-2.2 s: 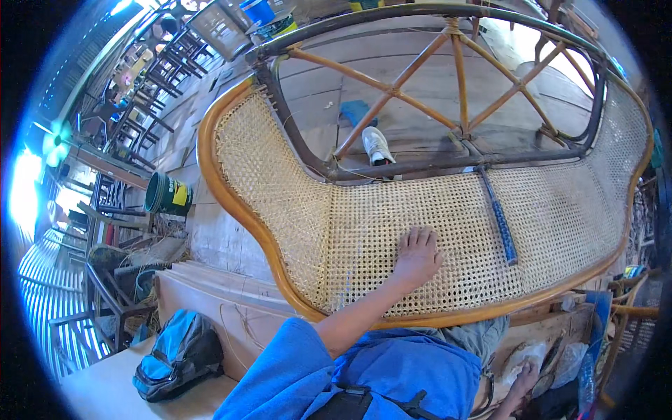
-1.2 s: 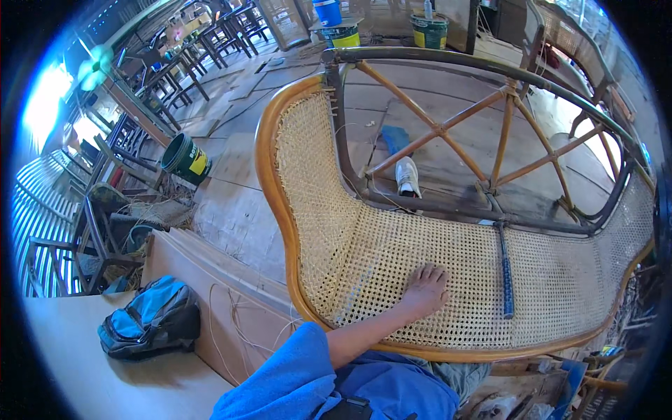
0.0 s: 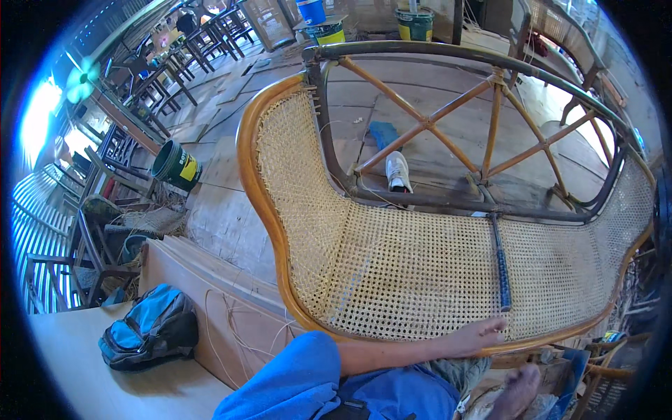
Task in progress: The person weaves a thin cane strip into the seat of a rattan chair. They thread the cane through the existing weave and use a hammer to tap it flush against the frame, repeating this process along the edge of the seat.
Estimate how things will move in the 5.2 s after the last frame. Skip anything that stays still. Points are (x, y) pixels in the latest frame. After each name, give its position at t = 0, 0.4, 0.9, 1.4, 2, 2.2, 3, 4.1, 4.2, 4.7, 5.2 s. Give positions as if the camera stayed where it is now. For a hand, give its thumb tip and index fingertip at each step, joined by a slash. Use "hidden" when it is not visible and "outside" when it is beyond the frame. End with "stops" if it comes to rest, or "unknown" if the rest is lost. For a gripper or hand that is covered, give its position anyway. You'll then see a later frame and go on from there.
thin cane strip: (378, 197) (378, 197) (378, 197) (378, 197) (378, 197) (378, 197) (378, 197) (393, 187) stops
left hand: (500, 336)/(505, 324) (476, 306)/(485, 305) (475, 315)/(477, 321) (463, 313)/(462, 320) (463, 326)/(462, 328) (459, 325)/(458, 325) (461, 315)/(463, 312) (406, 203)/(401, 205) stops
right hand: (533, 370)/(527, 365) (474, 312)/(469, 314) (484, 317)/(481, 321) (471, 327)/(473, 320) (472, 325)/(471, 322) (468, 327)/(464, 323) (474, 313)/(470, 312) (427, 215)/(427, 211) (425, 215)/(425, 211) stops

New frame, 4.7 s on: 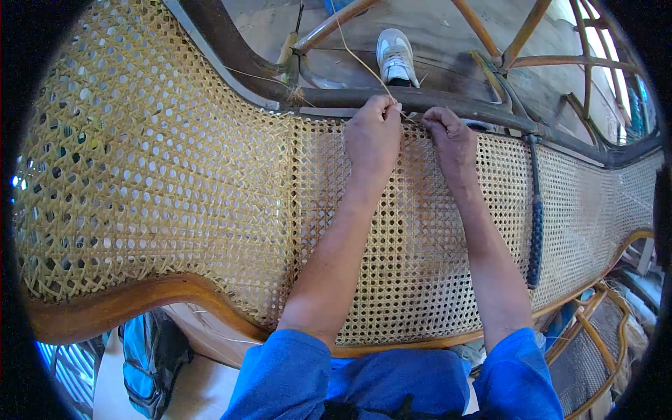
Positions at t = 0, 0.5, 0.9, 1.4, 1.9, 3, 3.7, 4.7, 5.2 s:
hammer with blue grip: (538, 207) (538, 207) (538, 207) (538, 207) (538, 207) (538, 207) (538, 207) (504, 201) (475, 188)
thin cane strip: (375, 76) (375, 77) (373, 73) (382, 74) (383, 76) (397, 87) (394, 89) (389, 81) (396, 92)
left hand: (396, 107)/(390, 105) (397, 107)/(390, 107) (399, 107)/(393, 107) (401, 108)/(394, 105) (400, 106)/(393, 104) (413, 113)/(406, 113) (405, 107)/(398, 107) stops
right hand: (427, 123)/(427, 114) (429, 124)/(421, 114) (426, 122)/(419, 110) (426, 124)/(420, 117) (427, 122)/(422, 115) (426, 124)/(421, 117) (426, 117)/(424, 114) (494, 188)/(487, 189) (470, 179)/(472, 196)

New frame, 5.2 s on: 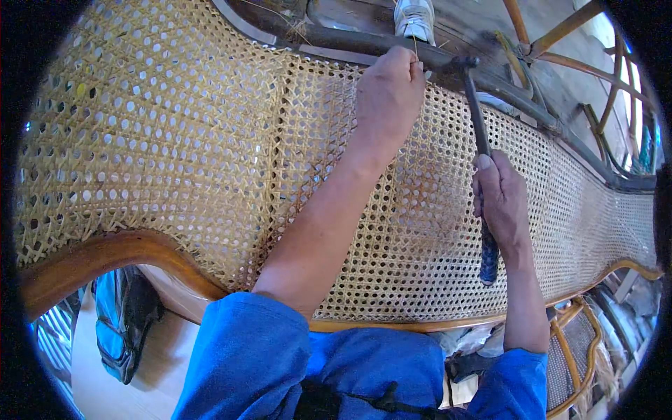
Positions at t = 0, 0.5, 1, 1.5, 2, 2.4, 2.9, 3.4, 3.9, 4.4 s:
hammer with blue grip: (485, 168) (487, 158) (479, 178) (487, 174) (479, 170) (482, 170) (480, 172) (506, 197) (512, 207) (510, 189)
thin cane strip: (415, 44) (415, 46) (413, 48) (397, 27) (394, 29) (394, 30) (393, 31) (375, 39) (373, 47) (369, 46)
left hand: (420, 65)/(411, 64) (421, 65)/(410, 63) (419, 65)/(409, 63) (417, 68)/(410, 64) (415, 68)/(407, 65) (415, 67)/(407, 65) (414, 67)/(405, 64) (412, 75)/(402, 58) (433, 101)/(433, 85) (430, 106)/(428, 89)
right hand: (482, 156)/(480, 175) (485, 148)/(477, 168) (472, 152)/(468, 174) (463, 163)/(467, 176) (455, 161)/(462, 169) (455, 158)/(461, 173) (454, 157)/(460, 168) (480, 174)/(478, 187) (480, 166)/(474, 184) (477, 157)/(470, 171)

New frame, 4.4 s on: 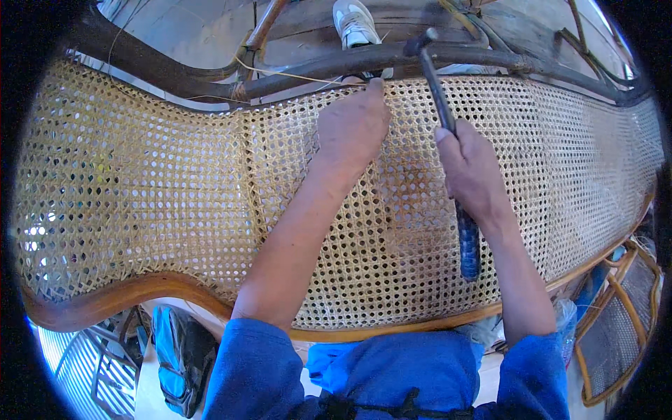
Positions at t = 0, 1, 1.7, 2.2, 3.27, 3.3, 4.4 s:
hammer with blue grip: (455, 152) (445, 156) (434, 164) (438, 157) (456, 159) (455, 170) (530, 163)
left hand: (379, 104)/(373, 89) (381, 104)/(369, 85) (378, 103)/(363, 82) (374, 102)/(359, 78) (386, 102)/(380, 85) (385, 102)/(379, 86) (395, 104)/(398, 81)
right hand: (436, 133)/(442, 150) (427, 133)/(436, 145) (418, 135)/(430, 145) (416, 138)/(426, 149) (435, 137)/(446, 149) (432, 138)/(443, 150) (515, 139)/(528, 135)

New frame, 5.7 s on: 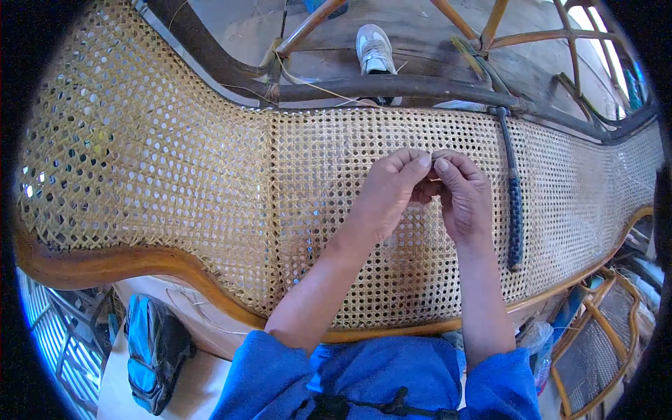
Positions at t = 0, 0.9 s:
left hand: (425, 156)/(434, 170) (417, 157)/(414, 156)
right hand: (440, 163)/(435, 156) (434, 149)/(428, 153)

